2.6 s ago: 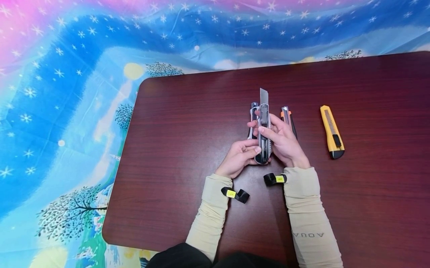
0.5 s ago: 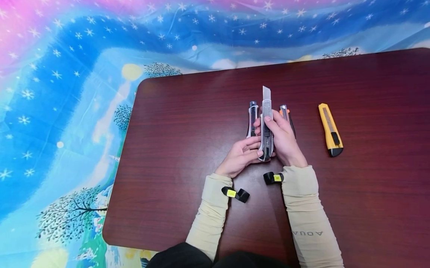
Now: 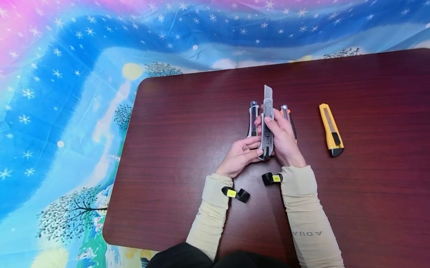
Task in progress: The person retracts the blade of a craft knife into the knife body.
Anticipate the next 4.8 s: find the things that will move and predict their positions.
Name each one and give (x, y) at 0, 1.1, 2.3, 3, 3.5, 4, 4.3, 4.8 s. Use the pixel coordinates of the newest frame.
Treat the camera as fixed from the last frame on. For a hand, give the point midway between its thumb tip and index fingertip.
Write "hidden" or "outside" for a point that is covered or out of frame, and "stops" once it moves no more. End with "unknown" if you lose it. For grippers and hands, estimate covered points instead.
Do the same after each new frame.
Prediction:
silver and black craft knife: (267, 128) (266, 128) (265, 128) (265, 128) (264, 128) (264, 128) (265, 126) (258, 120)
left hand: (267, 144) (266, 143) (265, 142) (265, 142) (264, 142) (263, 142) (265, 141) (259, 135)

